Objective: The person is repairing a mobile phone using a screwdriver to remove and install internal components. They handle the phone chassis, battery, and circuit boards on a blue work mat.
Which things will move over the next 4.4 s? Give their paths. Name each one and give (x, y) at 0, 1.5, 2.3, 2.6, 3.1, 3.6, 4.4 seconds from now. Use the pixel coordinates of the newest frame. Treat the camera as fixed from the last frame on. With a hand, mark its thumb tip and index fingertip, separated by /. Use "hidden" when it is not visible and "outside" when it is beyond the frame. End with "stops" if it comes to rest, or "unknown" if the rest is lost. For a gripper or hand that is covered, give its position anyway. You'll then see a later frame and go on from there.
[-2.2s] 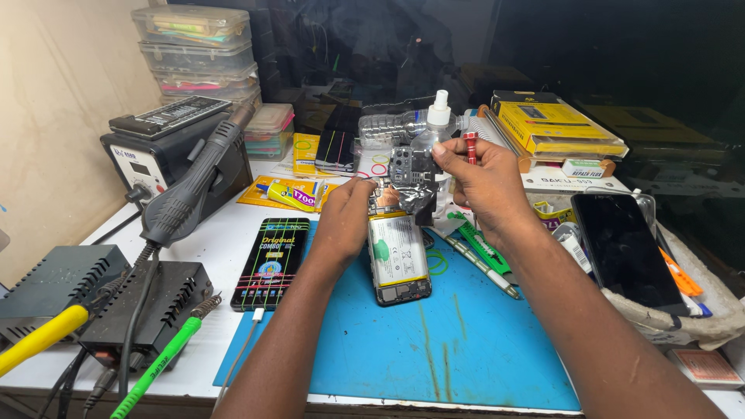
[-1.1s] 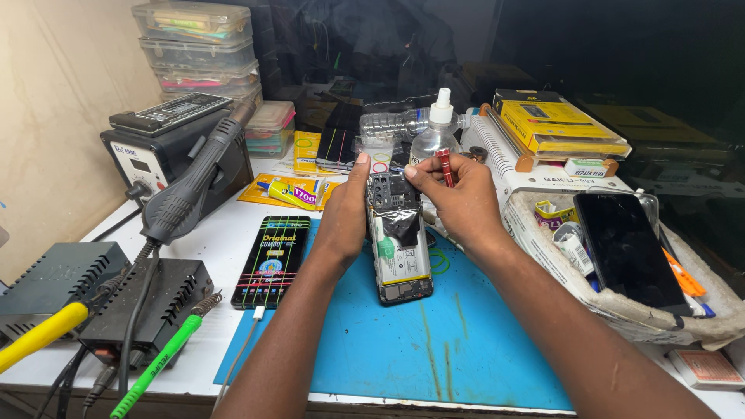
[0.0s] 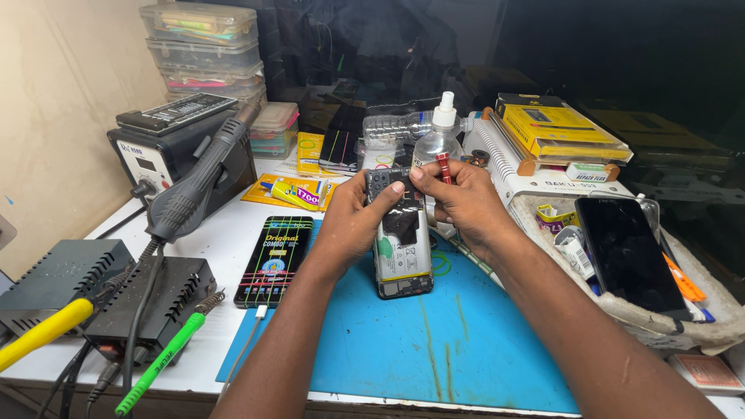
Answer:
opened phone chassis with battery: (399, 234) (396, 227) (432, 322) (439, 317) (448, 317) (443, 317) (427, 298)
black motherboard cover plate: (392, 192) (369, 202) (387, 316) (395, 313) (405, 314) (400, 313) (397, 298)
red precision screwdriver: (445, 173) (482, 139) (500, 137) (481, 142) (449, 185) (443, 186) (398, 220)
left hand: (401, 186)/(403, 176) (368, 185)/(371, 195) (406, 347)/(366, 286) (411, 352)/(361, 291) (380, 281)/(370, 248) (404, 338)/(385, 280) (406, 326)/(376, 269)
right hand: (416, 171)/(414, 180) (475, 122)/(514, 96) (497, 119)/(530, 100) (476, 125)/(510, 104) (437, 174)/(467, 145) (431, 177)/(461, 148) (386, 216)/(407, 181)

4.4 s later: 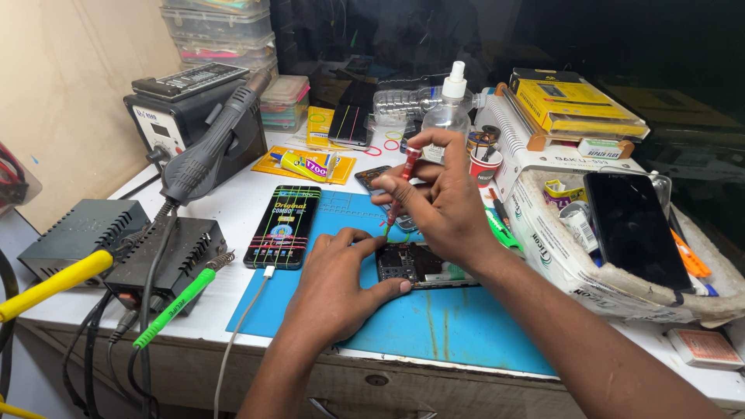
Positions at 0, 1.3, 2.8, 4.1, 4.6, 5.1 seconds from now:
red precision screwdriver: (402, 186) (384, 209) (375, 212) (421, 203) (407, 221) (393, 230)
left hand: (407, 290)/(380, 237) (404, 287)/(372, 246) (377, 258)/(368, 255) (397, 274)/(377, 244) (391, 265)/(379, 246) (382, 260)/(377, 245)
right hand: (390, 182)/(411, 149) (372, 207)/(392, 178) (367, 232)/(379, 171) (404, 216)/(441, 164) (392, 239)/(421, 188) (378, 251)/(405, 195)

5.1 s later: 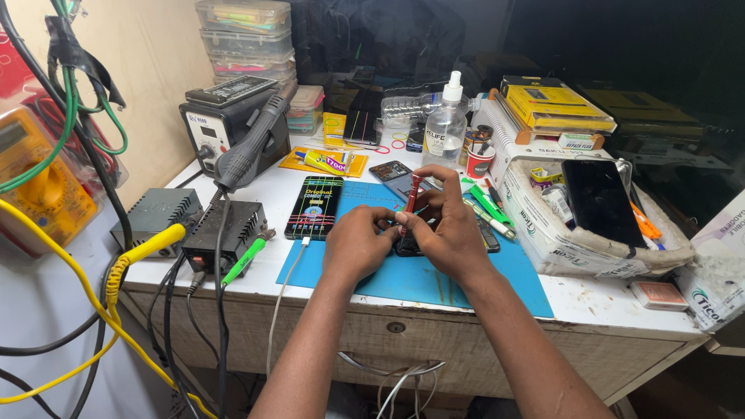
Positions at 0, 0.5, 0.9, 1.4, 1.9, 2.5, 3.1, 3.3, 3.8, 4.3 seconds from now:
red precision screwdriver: (411, 201) (418, 196) (414, 198) (411, 199) (401, 196) (406, 197) (410, 198) (409, 197) (410, 193) (433, 133)
left hand: (400, 230)/(395, 220) (385, 222)/(393, 216) (387, 225)/(392, 217) (388, 224)/(391, 216) (387, 224)/(389, 217) (388, 225)/(391, 218) (386, 224)/(391, 217) (385, 225)/(393, 217) (384, 223)/(390, 217) (433, 266)/(397, 218)
right hand: (400, 218)/(420, 174) (410, 203)/(433, 168) (405, 206)/(426, 171) (399, 211)/(422, 174) (393, 216)/(408, 168) (399, 212)/(410, 167) (401, 207)/(417, 167) (402, 210)/(419, 170) (405, 209)/(420, 169) (428, 139)/(451, 102)

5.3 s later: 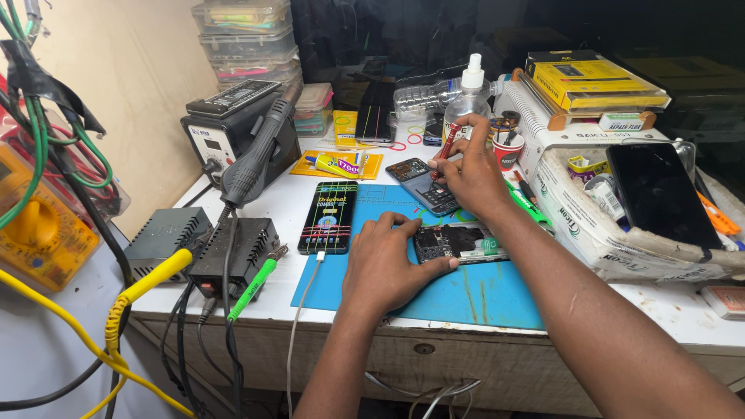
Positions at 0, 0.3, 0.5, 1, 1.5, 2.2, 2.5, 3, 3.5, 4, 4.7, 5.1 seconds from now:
red precision screwdriver: (445, 150) (445, 149) (447, 147) (455, 142) (448, 145) (467, 131) (483, 153) (475, 189) (473, 189) (471, 191) (466, 199) (453, 198)
left hand: (456, 268)/(415, 224) (457, 268)/(414, 224) (458, 268)/(415, 224) (456, 267)/(414, 225) (455, 264)/(413, 224) (454, 263)/(412, 226) (455, 279)/(412, 227) (423, 248)/(431, 240) (432, 252)/(431, 240) stops
right hand: (438, 161)/(460, 124) (437, 161)/(460, 124) (439, 159)/(464, 123) (453, 138)/(476, 122) (443, 145)/(462, 132) (469, 124)/(498, 109) (483, 145)/(519, 127) (480, 176)/(505, 155) (473, 183)/(495, 162) (470, 186)/(492, 164) (463, 190)/(483, 166) (442, 209)/(464, 168)

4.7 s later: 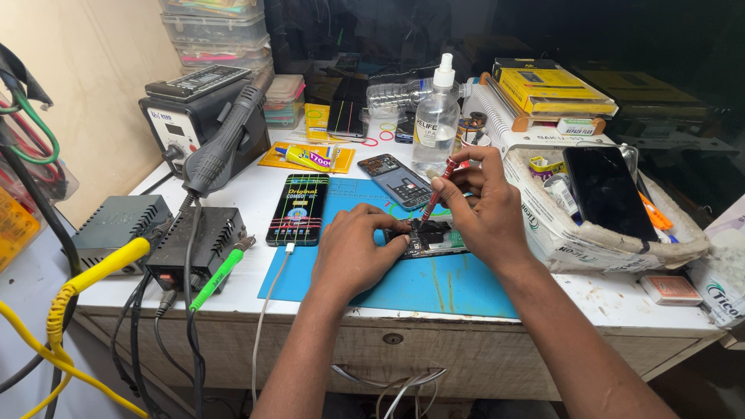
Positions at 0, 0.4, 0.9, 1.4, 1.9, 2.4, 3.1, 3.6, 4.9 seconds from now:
opened phone chassis with battery: (436, 239) (435, 238) (432, 234) (425, 258) (430, 230) (430, 217) stops
black motherboard cover plate: (417, 239) (415, 238) (405, 234) (400, 259) (404, 232) (404, 220) stops
red precision screwdriver: (439, 191) (427, 190) (433, 193) (429, 214) (436, 188) (465, 158) (402, 109) (389, 123) (466, 205)
left hand: (406, 243)/(404, 230) (405, 242)/(404, 228) (417, 261)/(385, 205) (404, 288)/(381, 235) (406, 263)/(383, 207) (400, 254)/(385, 198) (394, 250)/(382, 197) (394, 250)/(377, 199) (394, 251)/(380, 203)
right hand: (437, 182)/(456, 160) (416, 200)/(438, 160) (425, 191)/(454, 166) (420, 219)/(444, 192) (433, 198)/(455, 169) (460, 161)/(495, 141) (401, 112)/(420, 90) (386, 125)/(403, 103) (468, 206)/(506, 184)

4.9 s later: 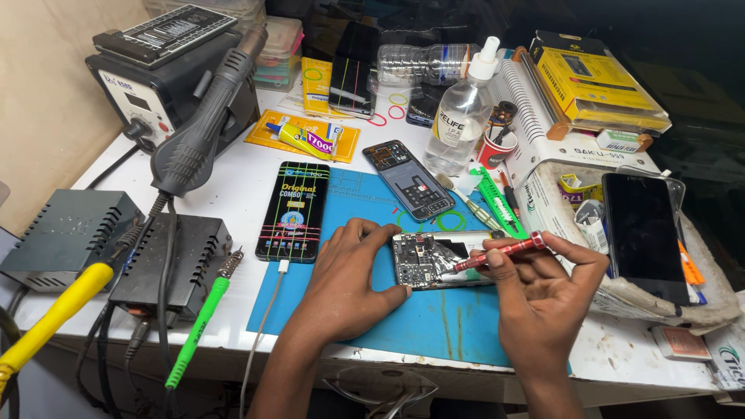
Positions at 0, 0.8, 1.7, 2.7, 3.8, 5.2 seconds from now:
opened phone chassis with battery: (447, 260) (447, 260) (447, 260) (449, 260) (452, 260) (455, 281)
black motherboard cover plate: (417, 260) (416, 260) (415, 260) (414, 260) (416, 261) (416, 275)
red precision screwdriver: (495, 255) (487, 257) (488, 261) (476, 257) (466, 251) (495, 255)
left hand: (404, 294)/(391, 228) (401, 293)/(388, 227) (401, 293)/(390, 226) (401, 295)/(388, 228) (404, 296)/(389, 230) (413, 312)/(399, 236)
right hand: (497, 256)/(546, 240) (487, 260)/(532, 241) (478, 272)/(530, 252) (461, 270)/(503, 249) (464, 263)/(496, 242) (474, 270)/(485, 253)

